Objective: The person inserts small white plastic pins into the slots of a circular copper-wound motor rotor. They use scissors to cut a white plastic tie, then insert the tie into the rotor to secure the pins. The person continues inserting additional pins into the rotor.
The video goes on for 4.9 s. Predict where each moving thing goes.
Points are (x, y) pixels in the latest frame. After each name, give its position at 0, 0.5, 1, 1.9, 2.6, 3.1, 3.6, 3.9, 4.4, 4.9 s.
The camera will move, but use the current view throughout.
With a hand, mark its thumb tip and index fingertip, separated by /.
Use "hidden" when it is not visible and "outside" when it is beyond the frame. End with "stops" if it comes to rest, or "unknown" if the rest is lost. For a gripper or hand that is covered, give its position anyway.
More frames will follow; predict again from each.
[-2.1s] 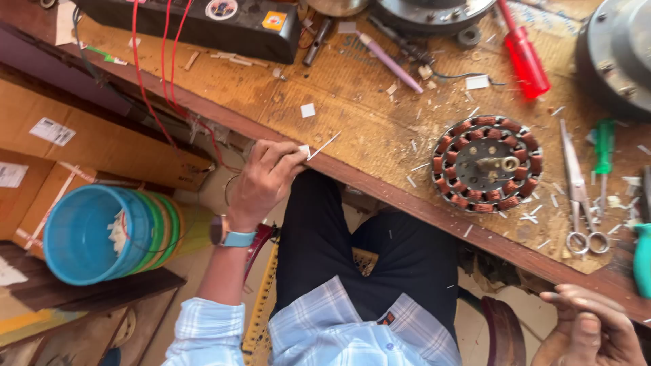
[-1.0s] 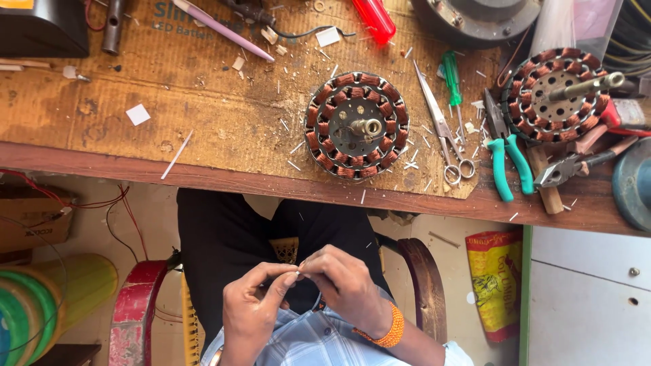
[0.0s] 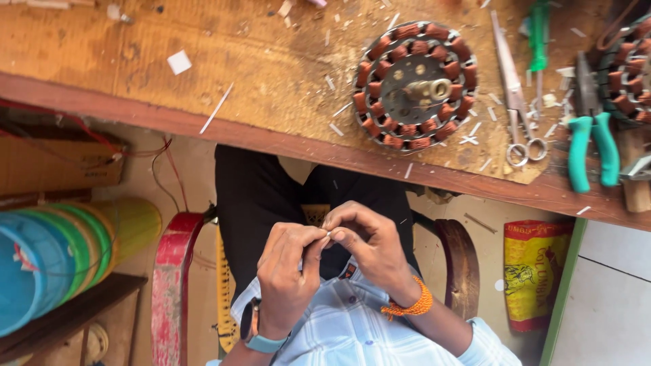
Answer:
small white insulation piece: (329, 234) (367, 237) (475, 218) (468, 139) (439, 149) (453, 137) (445, 132) (441, 136) stops
left hand: (325, 234)/(320, 231) (399, 188)/(424, 158) (389, 127)/(392, 115) (387, 148)/(381, 138) (404, 118)/(395, 108) (438, 114)/(422, 108) (443, 120)/(425, 110) (447, 122)/(429, 112) (410, 150)/(427, 118) (419, 146)/(407, 137)
right hand: (334, 233)/(332, 229) (378, 231)/(367, 230) (484, 214)/(481, 212) (475, 145)/(481, 146) (450, 152)/(454, 148) (462, 140)/(465, 138) (451, 138)/(458, 133) (447, 141)/(455, 135) stops

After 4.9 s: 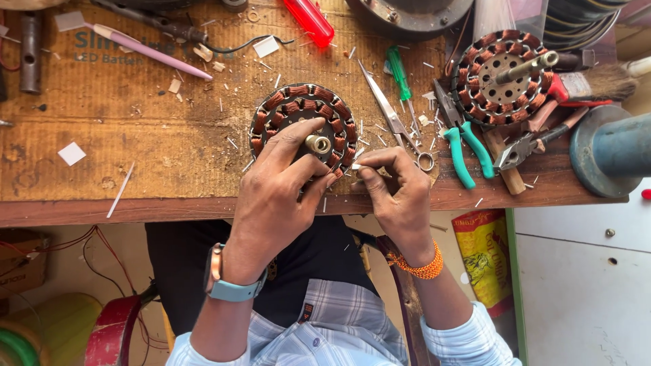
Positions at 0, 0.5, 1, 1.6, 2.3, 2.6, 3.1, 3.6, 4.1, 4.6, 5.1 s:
copper-wound motor rotor with dark core: (303, 135) (312, 132) (324, 124) (326, 118) (325, 118) (323, 122) (310, 130) (297, 131) stops
left hand: (333, 179)/(320, 174) (342, 189)/(328, 180) (356, 180)/(343, 166) (364, 174)/(359, 153) (364, 170)/(367, 147) (357, 172)/(354, 152) (332, 175)/(327, 171) (298, 170)/(293, 170) (361, 220)/(348, 218) (336, 217)/(319, 215) (235, 162)/(233, 154)
right hand: (362, 168)/(362, 163) (361, 164)/(366, 157) (373, 167)/(377, 158) (380, 158)/(375, 145) (386, 162)/(379, 142) (380, 160)/(384, 130) (358, 177)/(358, 171) (383, 179)/(375, 169) (344, 186)/(355, 168) (352, 162)/(354, 155) (373, 155)/(375, 149)

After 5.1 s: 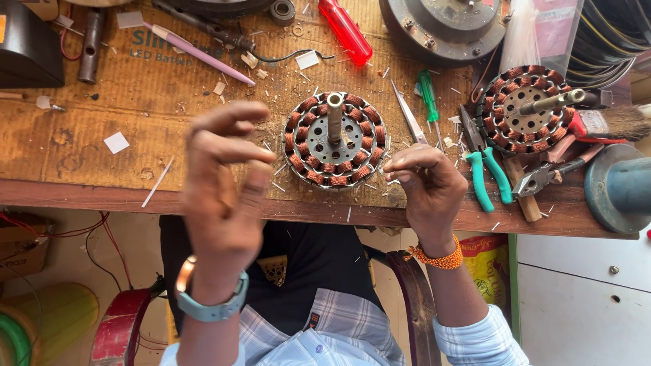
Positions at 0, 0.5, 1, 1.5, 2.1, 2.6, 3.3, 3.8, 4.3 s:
left hand: (276, 165)/(272, 157) (359, 222)/(363, 206) (370, 215)/(377, 197) (360, 211)/(374, 193) (366, 189)/(370, 167) (368, 193)/(371, 182) (362, 201)/(369, 190) (363, 197)/(370, 189) (365, 199)/(375, 185)
right hand: (396, 171)/(398, 165) (437, 193)/(427, 189) (399, 192)/(395, 191) (389, 193)/(392, 183) (391, 200)/(394, 204) (388, 199)/(391, 203) (388, 197)/(389, 202) (420, 241)/(418, 215) (415, 261)/(411, 222)

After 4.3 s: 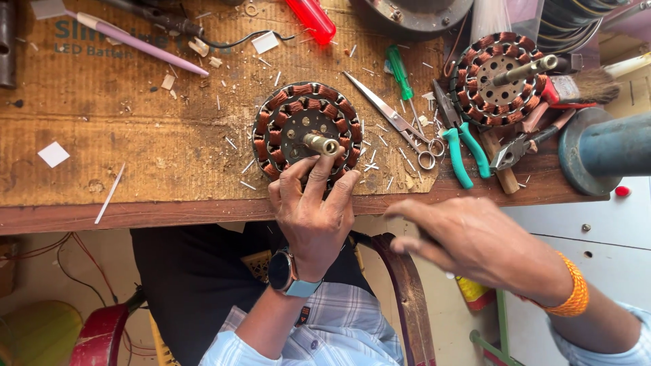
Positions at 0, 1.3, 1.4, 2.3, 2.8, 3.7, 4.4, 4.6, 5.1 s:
right hand: (399, 245)/(393, 205) (392, 230)/(387, 201) (389, 242)/(369, 204) (384, 240)/(370, 207) (383, 231)/(361, 200) (378, 232)/(363, 210) (395, 185)/(389, 133) (387, 212)/(390, 193) (386, 227)/(382, 207)

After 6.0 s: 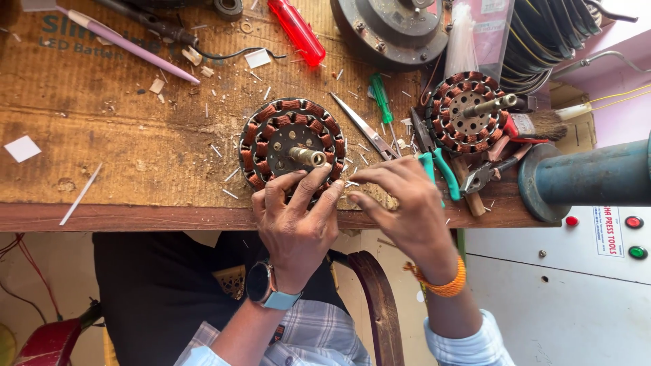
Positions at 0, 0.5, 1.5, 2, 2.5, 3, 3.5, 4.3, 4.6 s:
left hand: (331, 195)/(340, 181) (331, 197)/(340, 182) (310, 154)/(303, 131) (301, 159)/(293, 135) (311, 168)/(309, 142) (301, 206)/(298, 195) (321, 203)/(325, 194) (342, 219)/(354, 207) (338, 202)/(343, 184)
right hand: (357, 195)/(359, 174) (399, 200)/(399, 200) (326, 151)/(317, 131) (297, 156)/(294, 137) (362, 201)/(353, 204) (364, 206)/(361, 205) (369, 193)/(364, 191) (363, 220)/(359, 215) (367, 204)/(370, 200)

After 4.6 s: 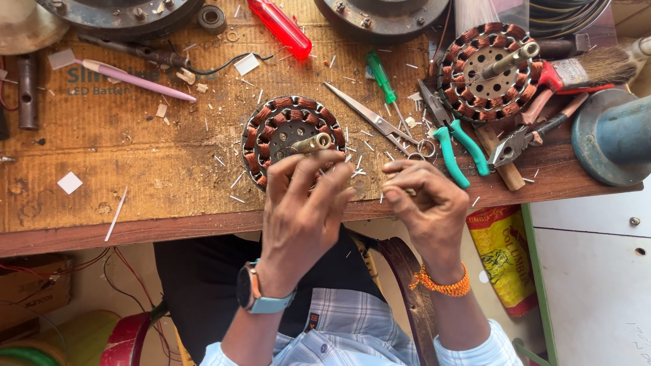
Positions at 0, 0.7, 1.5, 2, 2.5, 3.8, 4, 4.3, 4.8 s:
left hand: (351, 192)/(351, 174) (354, 171)/(344, 141) (353, 172)/(337, 148) (350, 176)/(342, 161) (352, 179)/(347, 164) (346, 175)/(347, 165) (345, 175)/(343, 164) (342, 167)/(337, 160) (340, 169)/(338, 157)
right hand: (382, 191)/(386, 186) (393, 191)/(395, 192) (364, 178)/(375, 172) (361, 179)/(367, 169) (362, 182)/(365, 171) (363, 168)/(361, 153) (355, 170)/(353, 156) (352, 164)/(347, 157) (348, 163)/(345, 157)

